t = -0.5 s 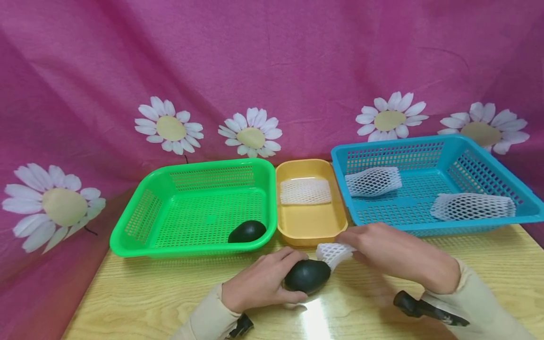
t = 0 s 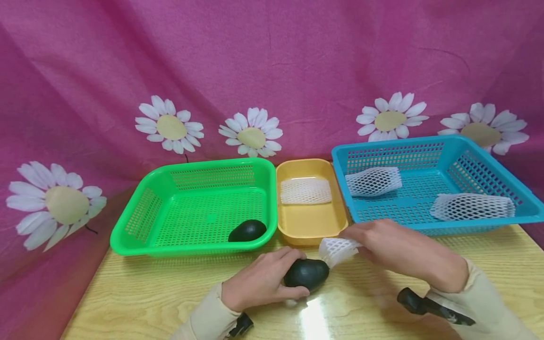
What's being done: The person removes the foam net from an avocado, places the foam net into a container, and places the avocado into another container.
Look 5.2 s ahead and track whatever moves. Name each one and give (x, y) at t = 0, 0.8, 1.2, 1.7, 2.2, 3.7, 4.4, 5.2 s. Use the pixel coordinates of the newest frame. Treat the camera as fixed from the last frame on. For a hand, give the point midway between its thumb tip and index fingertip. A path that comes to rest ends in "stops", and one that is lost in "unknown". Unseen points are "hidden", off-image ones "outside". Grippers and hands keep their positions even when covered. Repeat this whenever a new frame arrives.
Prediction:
white foam net: (339, 250) (335, 234) (332, 219) (322, 208) (308, 188) (296, 170) stops
right hand: (346, 243) (344, 231) (341, 218) (331, 206) (318, 186) (308, 170) stops

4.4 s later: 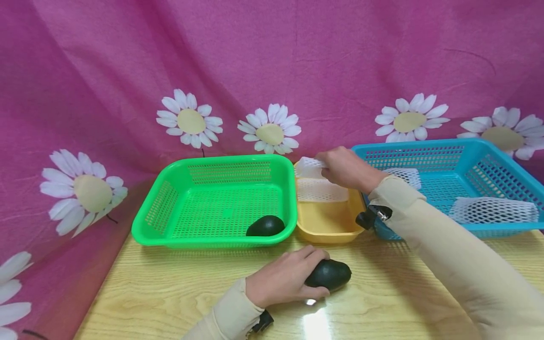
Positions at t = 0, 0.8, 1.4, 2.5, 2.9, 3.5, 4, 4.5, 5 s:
white foam net: (314, 168) (314, 170) (311, 170) (314, 184) (321, 183) stops
right hand: (327, 170) (322, 170) (321, 169) (316, 191) (318, 186) (320, 187) (320, 192) (325, 199) (329, 208)

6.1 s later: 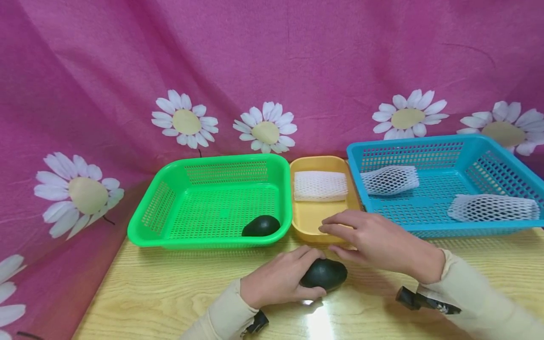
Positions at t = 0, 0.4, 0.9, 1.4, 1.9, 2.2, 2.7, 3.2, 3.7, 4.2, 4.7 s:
dark green avocado: (323, 275) (323, 274) (324, 275) (326, 275) (327, 276) (327, 280) (320, 276) (307, 267) (297, 258) (285, 243) (273, 234)
left hand: (327, 271) (327, 270) (327, 270) (331, 271) (334, 273) (335, 275) (329, 273) (316, 265) (308, 256) (294, 241) (283, 232)
right hand: (326, 239) (325, 241) (322, 245) (325, 246) (328, 244) (328, 245) (326, 248) (326, 251) (325, 249) stops

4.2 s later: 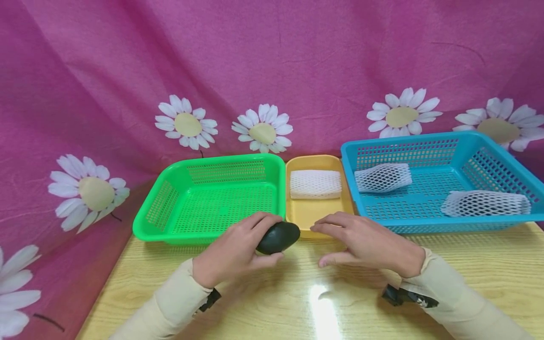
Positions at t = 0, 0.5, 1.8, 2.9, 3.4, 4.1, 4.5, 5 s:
dark green avocado: (277, 237) (266, 229) (232, 201) (225, 197) (232, 202) (235, 207) stops
left hand: (286, 236) (276, 227) (243, 198) (235, 196) (241, 202) (245, 208) stops

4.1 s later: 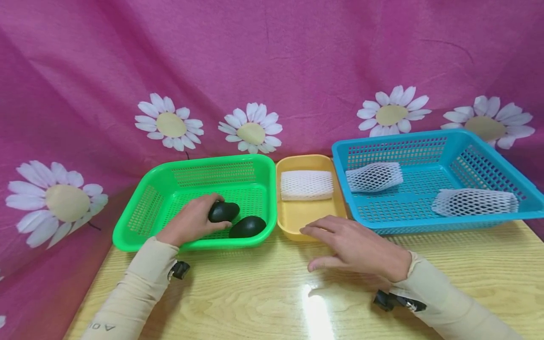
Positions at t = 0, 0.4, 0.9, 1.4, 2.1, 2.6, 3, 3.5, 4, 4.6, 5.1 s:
dark green avocado: (223, 212) (223, 213) (223, 214) (223, 216) (224, 219) (223, 225) stops
left hand: (234, 212) (234, 213) (233, 214) (234, 215) (233, 217) (231, 214) (231, 213) (233, 209) (244, 212) (259, 214) (273, 216)
right hand: (307, 245) (306, 246) (307, 246) (307, 246) (306, 244) (306, 244) (307, 243) (310, 239) (314, 235) (317, 230) (323, 225)

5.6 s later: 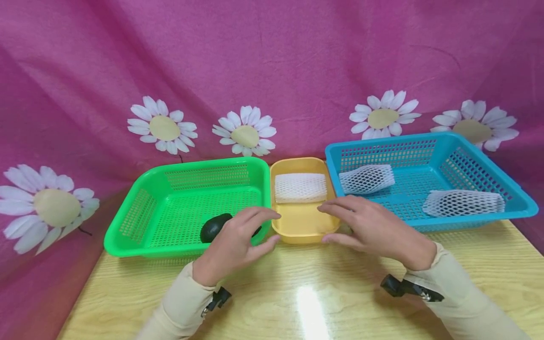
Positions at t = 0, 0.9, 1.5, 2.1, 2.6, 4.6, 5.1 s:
right hand: (322, 222) (333, 207) (345, 201) (380, 204) (398, 199) unknown

